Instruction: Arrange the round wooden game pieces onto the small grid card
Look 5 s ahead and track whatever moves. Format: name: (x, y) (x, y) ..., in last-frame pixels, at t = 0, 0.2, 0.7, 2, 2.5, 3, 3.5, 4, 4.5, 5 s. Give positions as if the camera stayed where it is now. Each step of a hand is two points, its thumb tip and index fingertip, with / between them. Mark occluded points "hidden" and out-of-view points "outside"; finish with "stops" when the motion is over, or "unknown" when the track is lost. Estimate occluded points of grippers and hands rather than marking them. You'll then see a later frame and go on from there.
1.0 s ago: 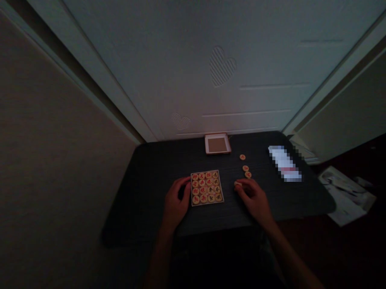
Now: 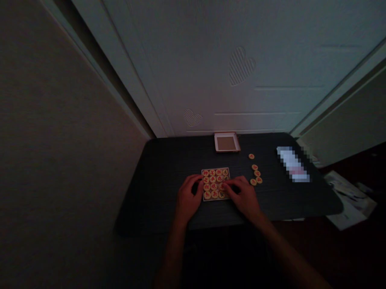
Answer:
right hand: (224, 186)/(224, 184) (224, 185)/(223, 184) (227, 194)/(221, 189) (224, 201)/(220, 190) (223, 199)/(221, 185) (223, 199)/(220, 186) (224, 198)/(222, 186) (225, 197)/(222, 186) (262, 184)/(258, 177) (263, 186)/(258, 178)

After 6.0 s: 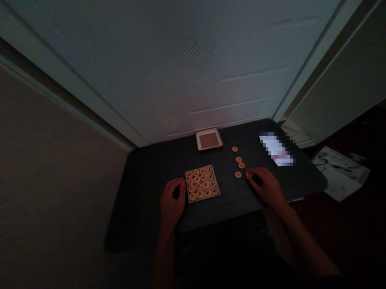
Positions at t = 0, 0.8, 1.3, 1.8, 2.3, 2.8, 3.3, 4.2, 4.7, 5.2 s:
round wooden game piece: (249, 174) (239, 179) (222, 184) (212, 189) (215, 187) (213, 189) (207, 193) stops
left hand: (184, 185)/(185, 182) (183, 185)/(185, 182) (194, 190)/(196, 187) (214, 189)/(213, 187) (216, 190)/(214, 185) (199, 190)/(200, 184) (201, 198)/(204, 194) (201, 199)/(207, 193) (203, 201)/(206, 191) (228, 182)/(231, 174)
right hand: (249, 178)/(248, 173) (239, 184)/(236, 179) (223, 189)/(223, 175) (218, 195)/(214, 181) (221, 189)/(218, 186) (217, 190)/(214, 187) (210, 192)/(207, 191) (219, 198)/(208, 193) (244, 179)/(237, 174) (257, 172)/(252, 168)

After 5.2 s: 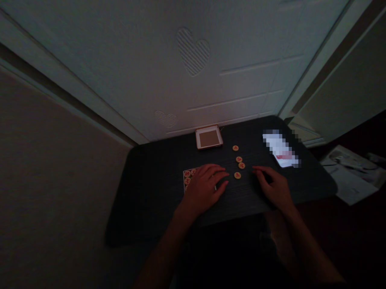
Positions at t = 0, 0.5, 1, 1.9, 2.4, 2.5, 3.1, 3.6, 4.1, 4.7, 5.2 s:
round wooden game piece: (238, 175) (239, 174) (240, 174) (204, 163) (205, 165) stops
left hand: (225, 183)/(229, 176) (239, 177)/(239, 176) (242, 178)/(246, 173) (205, 164)/(205, 161) (206, 166)/(208, 164) (206, 165)/(208, 163) (207, 167)/(209, 166) (208, 166)/(208, 164) (208, 166)/(208, 166) stops

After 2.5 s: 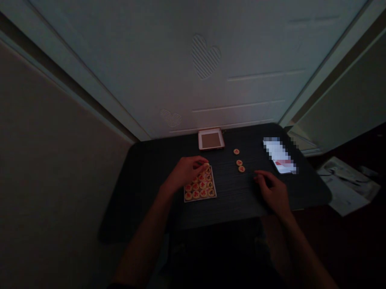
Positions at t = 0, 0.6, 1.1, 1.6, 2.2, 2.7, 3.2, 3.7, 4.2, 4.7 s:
left hand: (207, 166)/(209, 165) (208, 168)/(209, 167) (208, 167)/(208, 166) (209, 167)/(208, 167) (209, 168)/(207, 167) (208, 168)/(206, 167) (209, 172)/(208, 169) (202, 169)/(202, 166) (182, 171)/(183, 168) (182, 172)/(181, 167)
right hand: (258, 176)/(255, 172) (258, 176)/(254, 172) (258, 177)/(253, 173) (258, 177)/(253, 173) (258, 177)/(253, 173) (258, 177)/(253, 173) (257, 177)/(253, 173) (257, 177)/(253, 173) (247, 176)/(249, 167) (239, 171)/(243, 163)

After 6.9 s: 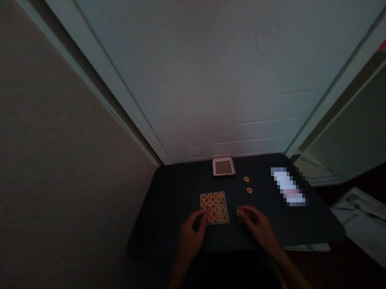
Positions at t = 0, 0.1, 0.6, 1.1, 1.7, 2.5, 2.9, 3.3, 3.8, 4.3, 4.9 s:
round wooden game piece: (239, 213) (241, 212) (227, 202) (222, 202) (222, 203) (222, 202) (222, 202) (222, 202) (222, 202) hidden hidden
round wooden game piece: (250, 190) (250, 190) (250, 190) (250, 190) (250, 190) (250, 190) (250, 191) (249, 193) (245, 199) (231, 210) (230, 212)
left hand: (207, 216)/(208, 213) (204, 213)/(204, 209) (210, 218)/(210, 205) (214, 224)/(219, 212) (213, 221)/(214, 206) (209, 219)/(208, 203) (209, 219)/(207, 203) (209, 218)/(207, 203) (209, 217)/(209, 203) (231, 213)/(231, 207) (228, 209)/(228, 209)
right hand: (241, 213)/(238, 210) (242, 212)/(239, 209) (228, 203)/(225, 203) (223, 203)/(221, 204) (227, 212)/(221, 208) (240, 199)/(237, 192) (247, 197)/(247, 190) (248, 198)/(250, 189) (246, 205)/(245, 197) (234, 218)/(229, 207) (232, 217)/(227, 208)

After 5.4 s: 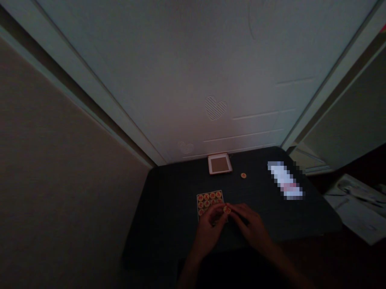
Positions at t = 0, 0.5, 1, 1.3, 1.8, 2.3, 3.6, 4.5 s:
round wooden game piece: (227, 210) (226, 211) (216, 208) (215, 208) (218, 209) hidden hidden hidden
left hand: (228, 214)/(227, 207) (226, 217)/(226, 206) (216, 213)/(218, 202) (214, 212)/(216, 206) (217, 211)/(221, 207) (222, 215)/(223, 211) (222, 214)/(223, 213) (222, 212)/(222, 209)
right hand: (232, 216)/(225, 206) (232, 215)/(226, 208) (233, 211)/(229, 208) (237, 209)/(233, 206) stops

